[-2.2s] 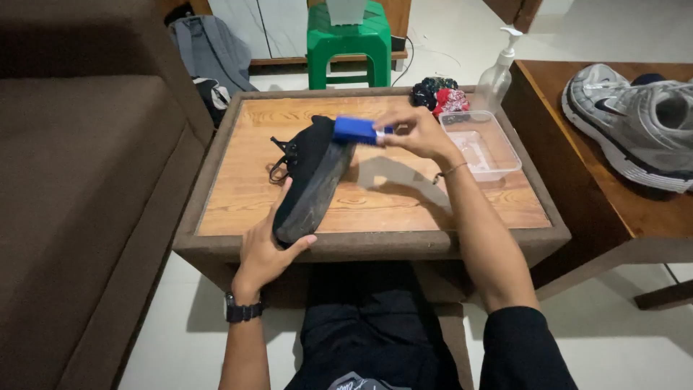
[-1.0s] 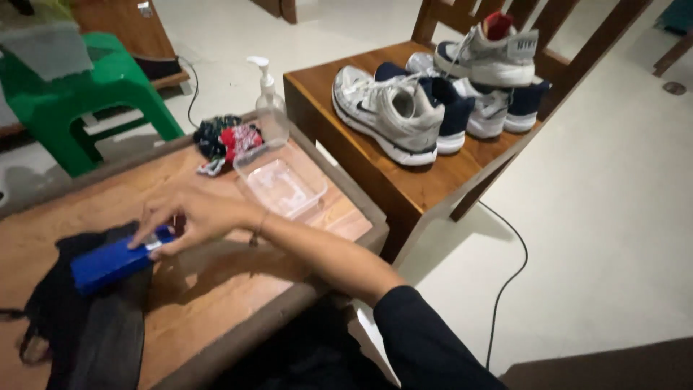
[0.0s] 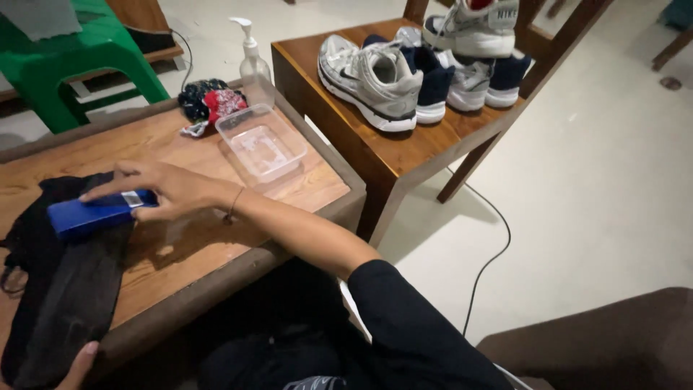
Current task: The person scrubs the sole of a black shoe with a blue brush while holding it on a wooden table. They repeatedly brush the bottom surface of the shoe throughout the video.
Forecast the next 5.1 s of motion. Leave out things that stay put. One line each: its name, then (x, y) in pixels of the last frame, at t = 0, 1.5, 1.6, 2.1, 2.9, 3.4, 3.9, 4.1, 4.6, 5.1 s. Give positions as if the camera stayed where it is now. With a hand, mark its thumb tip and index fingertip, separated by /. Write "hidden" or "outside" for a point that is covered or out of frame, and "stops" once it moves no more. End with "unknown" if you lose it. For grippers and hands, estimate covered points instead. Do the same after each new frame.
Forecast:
blue brush: (100, 212) (45, 203) (49, 228) (30, 217) (28, 219) (21, 215) (18, 225) (9, 201) (18, 204) (45, 209)
right hand: (128, 211)/(90, 195) (61, 216)/(31, 210) (60, 233)/(27, 229) (41, 226)/(10, 218) (63, 225)/(8, 226) (56, 224)/outside (51, 238)/(3, 231) (40, 229)/outside (45, 222)/(10, 205) (79, 226)/(25, 192)

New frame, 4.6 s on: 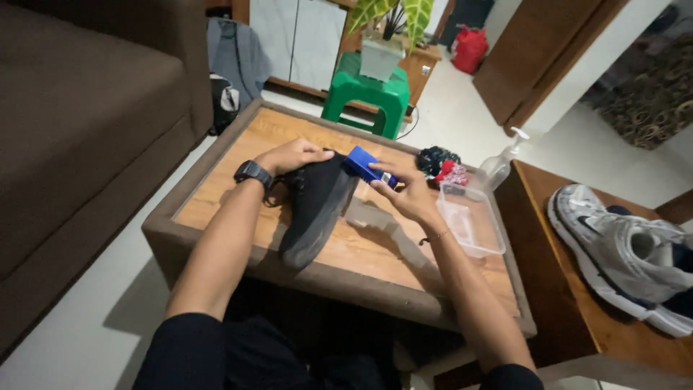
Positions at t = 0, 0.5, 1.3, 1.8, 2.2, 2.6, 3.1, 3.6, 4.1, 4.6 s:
black shoe: (319, 208) (321, 202) (334, 208) stops
blue brush: (370, 168) (370, 178) (371, 188) (362, 213) (370, 181) (371, 177) (366, 181) (377, 179) stops
left hand: (329, 156)/(325, 163) (331, 147)/(320, 160) (334, 147)/(313, 161) stops
right hand: (369, 185)/(366, 166) (372, 198)/(374, 163) (377, 197)/(380, 164) (361, 220)/(362, 179) (367, 192)/(370, 163) (366, 196)/(367, 162) (366, 204)/(364, 169) (376, 195)/(373, 168) (380, 191)/(376, 169) (379, 191)/(378, 169)

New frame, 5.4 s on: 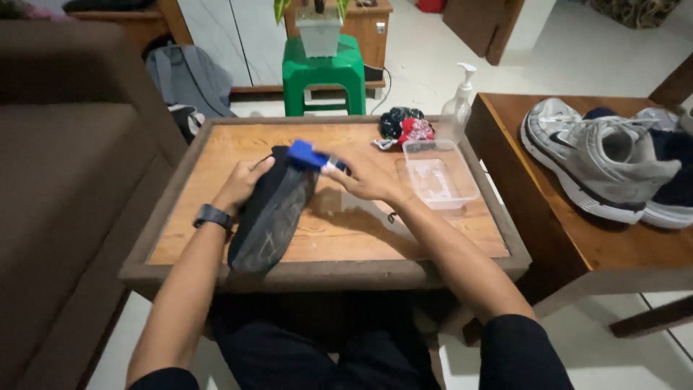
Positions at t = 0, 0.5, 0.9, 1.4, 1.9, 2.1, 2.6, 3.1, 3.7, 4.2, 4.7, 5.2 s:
black shoe: (274, 209) (277, 211) (279, 214) (282, 219) stops
blue brush: (315, 159) (316, 165) (320, 158) (325, 160) (323, 160) (321, 168) (322, 169) (326, 170) (326, 159) (324, 162) stops
left hand: (275, 155)/(272, 176) (276, 163)/(262, 183) (275, 167)/(264, 189) (281, 172)/(271, 190) (280, 172)/(269, 184) stops
right hand: (326, 168)/(317, 147) (328, 171)/(316, 151) (333, 170)/(321, 150) (332, 170)/(317, 150) (327, 170)/(321, 162) (330, 176)/(315, 156) (331, 173)/(317, 156) (334, 173)/(322, 157) (332, 170)/(324, 162) (332, 170)/(322, 155) stops

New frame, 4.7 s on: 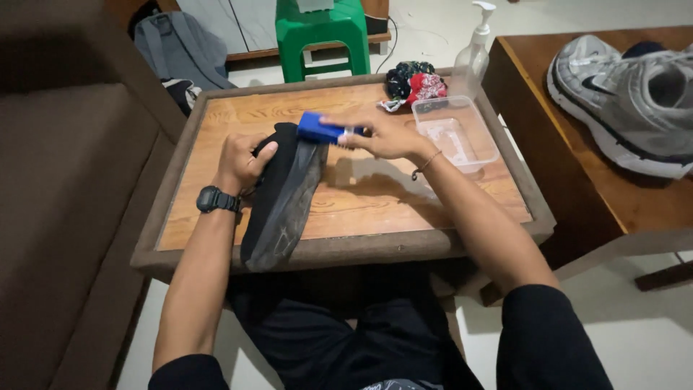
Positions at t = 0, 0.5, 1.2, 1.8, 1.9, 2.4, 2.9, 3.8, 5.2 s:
black shoe: (284, 196) (285, 193) (289, 188) (290, 185) (294, 185) (294, 183) (294, 183) (293, 182) (289, 180)
blue brush: (328, 130) (328, 130) (323, 129) (323, 142) (317, 127) (319, 124) (319, 132) (321, 117) (324, 131)
left hand: (278, 142)/(264, 155) (277, 140)/(265, 151) (276, 137)/(269, 143) (275, 134)/(267, 142) (277, 136)/(268, 141) (275, 132)/(269, 137) (275, 130)/(270, 137) (274, 132)/(265, 145) (270, 131)/(264, 137)
right hand: (339, 140)/(322, 121) (340, 140)/(321, 121) (336, 144)/(318, 120) (335, 145)/(315, 117) (333, 141)/(313, 112) (330, 138)/(312, 109) (329, 140)/(312, 110) (328, 132)/(316, 104) (329, 127)/(326, 130)

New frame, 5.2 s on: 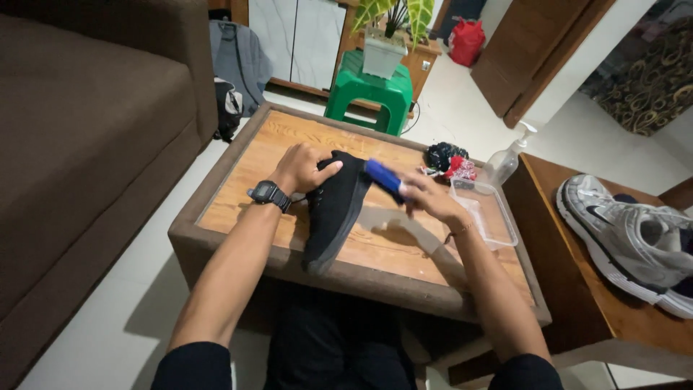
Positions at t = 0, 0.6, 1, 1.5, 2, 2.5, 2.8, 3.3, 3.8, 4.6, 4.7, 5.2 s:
blue brush: (387, 180) (389, 165) (389, 166) (389, 171) (380, 182) (380, 179) (383, 174) (385, 173) (384, 172) (388, 168) (386, 171) (382, 173)
right hand: (394, 178)/(387, 179) (394, 177)/(389, 160) (397, 179)/(390, 167) (397, 181)/(390, 158) (386, 188)/(383, 169) (382, 192)/(376, 168) (385, 182)/(382, 176) (387, 190)/(386, 162) (384, 193)/(383, 164) (386, 191)/(388, 160) (386, 192)/(387, 161) (387, 187)/(382, 162)

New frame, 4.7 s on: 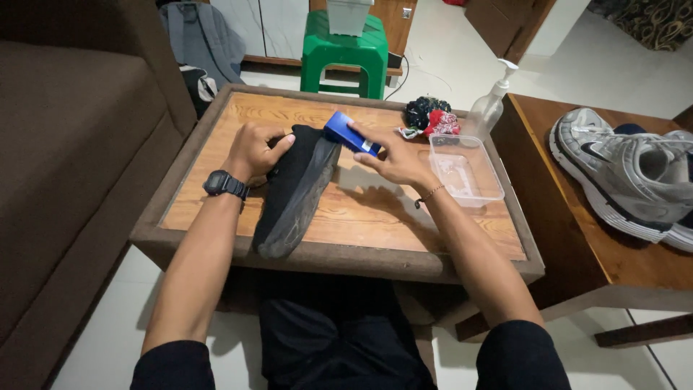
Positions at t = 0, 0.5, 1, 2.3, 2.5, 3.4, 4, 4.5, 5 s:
blue brush: (352, 134) (347, 137) (347, 145) (349, 138) (347, 146) (349, 139) (346, 146) (347, 147) (347, 154)
right hand: (356, 157)/(352, 123) (354, 152)/(345, 125) (355, 155)/(343, 129) (356, 156)/(347, 125) (352, 156)/(342, 128) (351, 158)/(344, 127) (352, 158)/(343, 130) (352, 161)/(345, 131) (352, 163)/(343, 142)

